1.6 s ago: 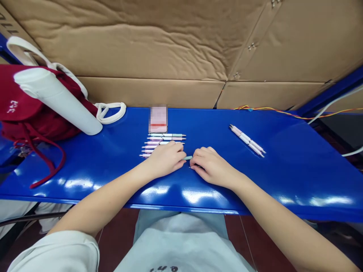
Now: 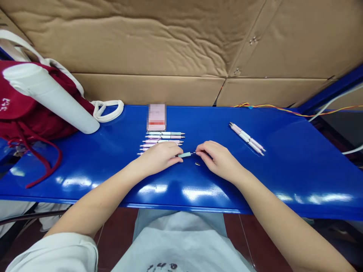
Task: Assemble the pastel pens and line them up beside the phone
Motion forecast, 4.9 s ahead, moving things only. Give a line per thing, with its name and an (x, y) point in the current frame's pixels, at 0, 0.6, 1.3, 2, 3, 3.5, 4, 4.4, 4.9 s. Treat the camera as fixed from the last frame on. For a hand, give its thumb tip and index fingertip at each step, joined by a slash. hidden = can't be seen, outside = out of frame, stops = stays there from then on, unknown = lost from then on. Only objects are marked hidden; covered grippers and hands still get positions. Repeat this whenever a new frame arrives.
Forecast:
mint green and white pen: (177, 156) (180, 158) (182, 154) (183, 149) (178, 145) (179, 148) stops
small silver pen tip: (197, 164) (197, 164) (197, 164) (197, 164) (200, 149) (200, 149) (199, 149) (198, 150) hidden
left hand: (183, 160)/(183, 156) (185, 163)/(186, 157) (188, 160)/(182, 153) (182, 153)/(183, 150) (177, 149)/(178, 145) (178, 151)/(180, 147) (179, 152)/(180, 148) (179, 153)/(179, 150) (180, 153)/(178, 151)
right hand: (198, 153)/(196, 156) (196, 154)/(189, 154) (196, 154)/(189, 152) (200, 149)/(194, 145) (202, 152)/(199, 152) (202, 151)/(199, 150) (201, 151)/(199, 151) (199, 152)/(196, 152) (198, 150)/(195, 153)

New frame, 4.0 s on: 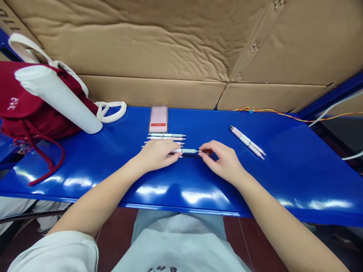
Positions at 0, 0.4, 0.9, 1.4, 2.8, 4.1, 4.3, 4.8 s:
mint green and white pen: (181, 151) (181, 152) (181, 152) (183, 154) (183, 153) (176, 161) stops
pink and white pen: (247, 143) (247, 143) (247, 143) (247, 143) (247, 143) (247, 143) (245, 135) (236, 146)
left hand: (180, 154)/(181, 150) (180, 154)/(180, 151) (181, 154)/(179, 153) (181, 155)/(180, 155) (183, 155)/(183, 153) (176, 166)/(170, 163) (173, 166)/(172, 162) (178, 159)/(175, 159)
right hand: (202, 153)/(199, 153) (200, 154)/(197, 154) (198, 152)/(196, 155) (198, 154)/(197, 152) (198, 155)/(198, 155) (200, 154)/(201, 151) (234, 131)/(236, 134) (231, 142)/(233, 143)

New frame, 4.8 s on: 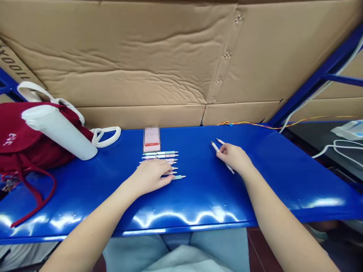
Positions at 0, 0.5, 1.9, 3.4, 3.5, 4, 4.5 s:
pink and white pen: (223, 157) (191, 161) (179, 165) (174, 167) stops
left hand: (173, 175)/(170, 175) (177, 170)/(172, 161) (174, 167)/(174, 165) (174, 169)/(173, 170) stops
right hand: (218, 153)/(220, 154) (191, 162)/(195, 158) (194, 161)/(196, 172) (188, 167)/(189, 168) (190, 163)/(190, 169) (191, 164)/(191, 168) (191, 166)/(190, 168)

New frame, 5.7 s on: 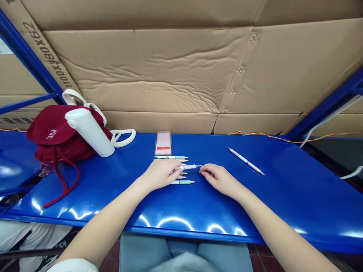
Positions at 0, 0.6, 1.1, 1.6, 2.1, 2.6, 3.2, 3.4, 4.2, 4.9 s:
right hand: (204, 172)/(200, 174) (200, 173)/(194, 170) (206, 167)/(209, 165) (203, 171)/(198, 171) (198, 170)/(194, 172) (206, 167)/(204, 168) (205, 168)/(202, 169) (203, 169)/(200, 170) (201, 169)/(200, 166) (203, 168)/(202, 167)

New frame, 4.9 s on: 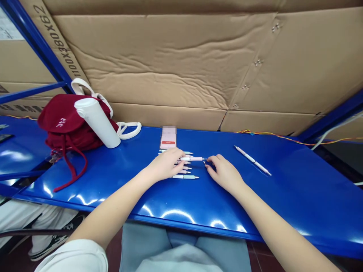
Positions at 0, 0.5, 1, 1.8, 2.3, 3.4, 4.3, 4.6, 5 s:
pink and white pen: (188, 159) (188, 160) (187, 161) (188, 162) (189, 163) (189, 163) (184, 177) (183, 179) (180, 169)
left hand: (183, 161)/(186, 160) (183, 163)/(185, 161) (182, 162)/(184, 161) (183, 164)/(184, 164) (184, 165)/(185, 165) (185, 165)/(186, 165) (183, 178)/(179, 178) (179, 179)/(175, 179) (179, 173)/(175, 169)
right hand: (208, 165)/(207, 163) (206, 165)/(204, 164) (208, 164)/(205, 163) (206, 166)/(204, 166) (203, 168)/(201, 164) (204, 166)/(202, 167) (205, 169)/(207, 174) (241, 151)/(247, 151) (244, 157)/(245, 158)

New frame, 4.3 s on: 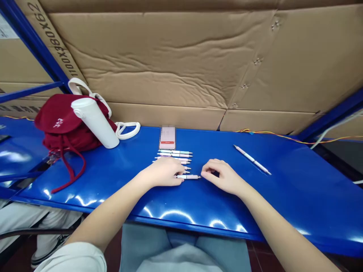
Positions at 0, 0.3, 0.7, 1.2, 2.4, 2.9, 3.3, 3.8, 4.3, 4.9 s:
pink and white pen: (184, 177) (182, 179) (180, 169) (177, 169) (177, 169) (177, 169) (177, 169) (177, 169) (177, 169) hidden
pink and white pen: (252, 160) (252, 160) (247, 159) (212, 156) (185, 162) (184, 160) (183, 161) (184, 161) (183, 153) (187, 159)
left hand: (182, 178)/(178, 178) (178, 179)/(174, 179) (179, 173)/(175, 169) (181, 160)/(179, 158) (187, 164)/(187, 164) (186, 163)/(189, 159) (186, 163)/(186, 161) (186, 163)/(187, 160) (187, 160)/(187, 154) (188, 164)/(190, 164)
right hand: (204, 169)/(206, 174) (240, 151)/(247, 150) (243, 157)/(245, 157) (212, 154)/(210, 155) (198, 163)/(198, 166) (200, 160)/(199, 167) (198, 161)/(199, 159) (198, 165)/(201, 164) (203, 158)/(205, 158) (200, 163)/(203, 163)

